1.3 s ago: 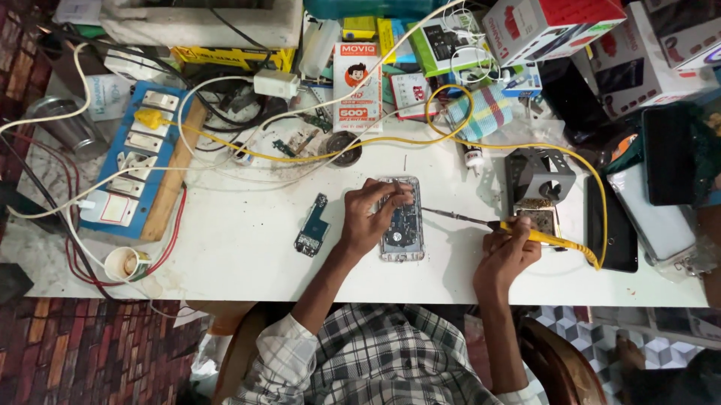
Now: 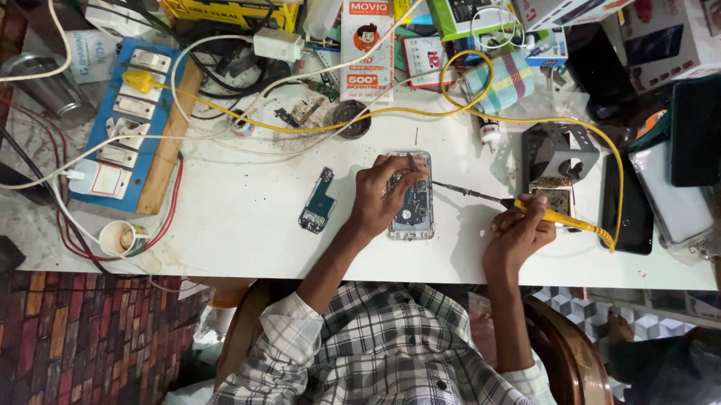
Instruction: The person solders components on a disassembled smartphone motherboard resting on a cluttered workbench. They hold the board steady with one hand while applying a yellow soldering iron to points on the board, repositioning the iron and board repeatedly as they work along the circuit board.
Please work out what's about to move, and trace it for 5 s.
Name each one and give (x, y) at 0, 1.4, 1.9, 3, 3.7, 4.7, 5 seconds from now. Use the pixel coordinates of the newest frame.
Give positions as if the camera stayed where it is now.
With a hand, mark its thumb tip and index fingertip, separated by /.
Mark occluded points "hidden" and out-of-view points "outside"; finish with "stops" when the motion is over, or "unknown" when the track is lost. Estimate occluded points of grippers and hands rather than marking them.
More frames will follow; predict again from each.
yellow soldering iron: (522, 206) (515, 204) (514, 204) (527, 198) (544, 206) (530, 204) (523, 206)
thin metal tweezers: (413, 164) (410, 166) (409, 166) (404, 162) (402, 161) stops
right hand: (544, 198)/(518, 203) (535, 195)/(510, 200) (536, 196)/(511, 201) (532, 196)/(524, 183) (565, 202)/(547, 204) (543, 192)/(532, 203) (539, 196)/(526, 207)

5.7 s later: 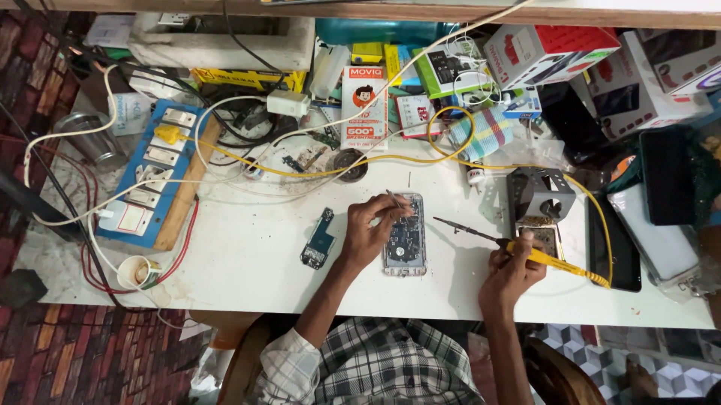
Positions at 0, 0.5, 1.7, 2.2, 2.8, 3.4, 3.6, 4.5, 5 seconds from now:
right hand: (529, 235)/(517, 250) (524, 232)/(514, 247) (523, 232)/(514, 247) (525, 231)/(517, 243) (523, 232)/(515, 248) (513, 231)/(508, 243) stops

